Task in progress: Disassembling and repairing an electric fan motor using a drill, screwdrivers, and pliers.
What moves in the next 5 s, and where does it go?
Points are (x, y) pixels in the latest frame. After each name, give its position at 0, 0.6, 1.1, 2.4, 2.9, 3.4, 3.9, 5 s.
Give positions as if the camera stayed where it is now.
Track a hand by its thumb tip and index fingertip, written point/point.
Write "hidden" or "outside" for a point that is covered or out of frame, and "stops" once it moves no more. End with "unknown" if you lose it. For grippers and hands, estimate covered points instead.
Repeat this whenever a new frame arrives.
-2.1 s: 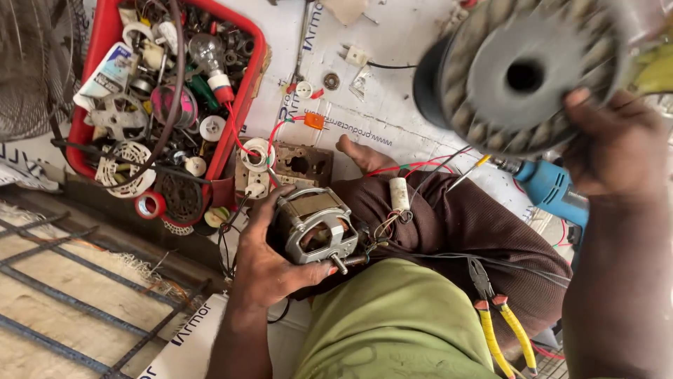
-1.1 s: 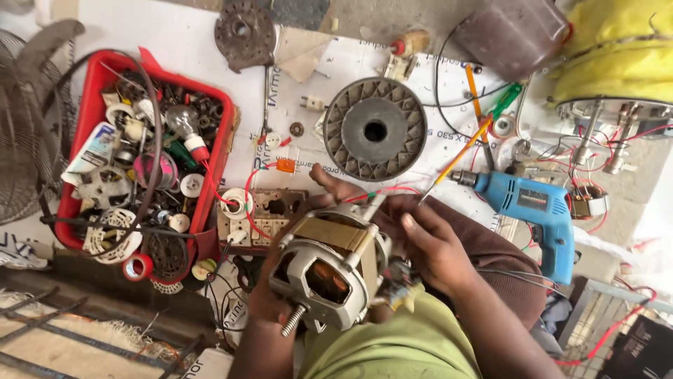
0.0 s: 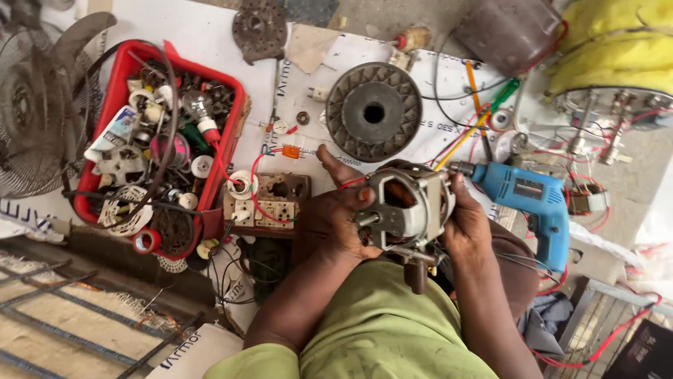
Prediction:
metal electric fan motor: (408, 208) (398, 203) (442, 200) (498, 204) (422, 189) (436, 210) (433, 208) (434, 218)
yellow-handled pliers: (478, 300) (478, 300) (478, 300) (571, 278) (503, 345) stops
left hand: (327, 221)/(337, 165) (360, 195)/(377, 167) (417, 185)/(433, 161) (512, 198)/(504, 168) (341, 172)/(370, 177) (338, 175)/(376, 172) (348, 180)/(411, 167) (377, 207)/(442, 160)
right hand: (460, 177)/(451, 173) (458, 177)/(449, 176) (513, 316)/(515, 320) (550, 299)/(551, 279) (565, 286)/(546, 266) (583, 191)/(566, 188) (562, 185)/(550, 184) (572, 275)/(573, 250)

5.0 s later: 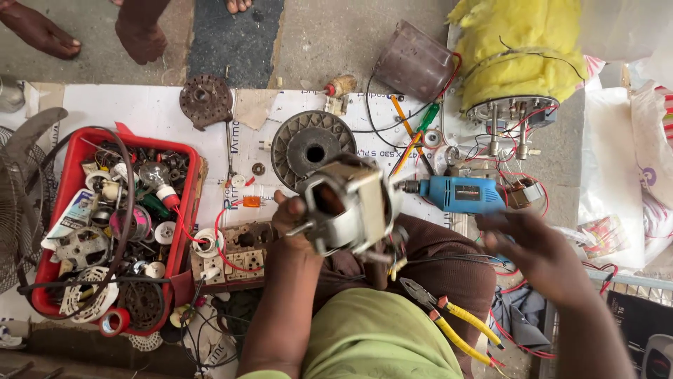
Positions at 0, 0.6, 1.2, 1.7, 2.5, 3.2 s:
metal electric fan motor: (350, 205) (396, 166) (433, 163) (430, 167) (359, 153) (297, 163)
yellow-handled pliers: (441, 312) (510, 310) (471, 245) (484, 265) (455, 316) (437, 319)
left hand: (298, 202)/(348, 160) (374, 156)/(386, 143) (409, 136)/(412, 135) (413, 134)/(414, 130) (371, 148)/(355, 111) (307, 126)/(268, 123)
right hand: (488, 243)/(485, 222) (515, 363)/(501, 328) (460, 281)/(454, 253) (477, 281)/(482, 251) (467, 328)/(466, 316) (355, 153)/(354, 144)

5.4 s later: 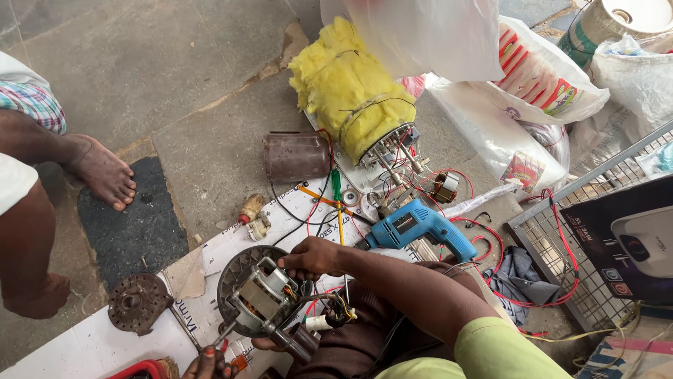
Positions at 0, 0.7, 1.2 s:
metal electric fan motor: (263, 296) (281, 314) (282, 321)
left hand: (211, 347)/(227, 359) (216, 367)/(228, 373) (217, 372)/outside
right hand: (278, 264)/(294, 278) (300, 282)/(312, 291) (310, 296)/(304, 289)

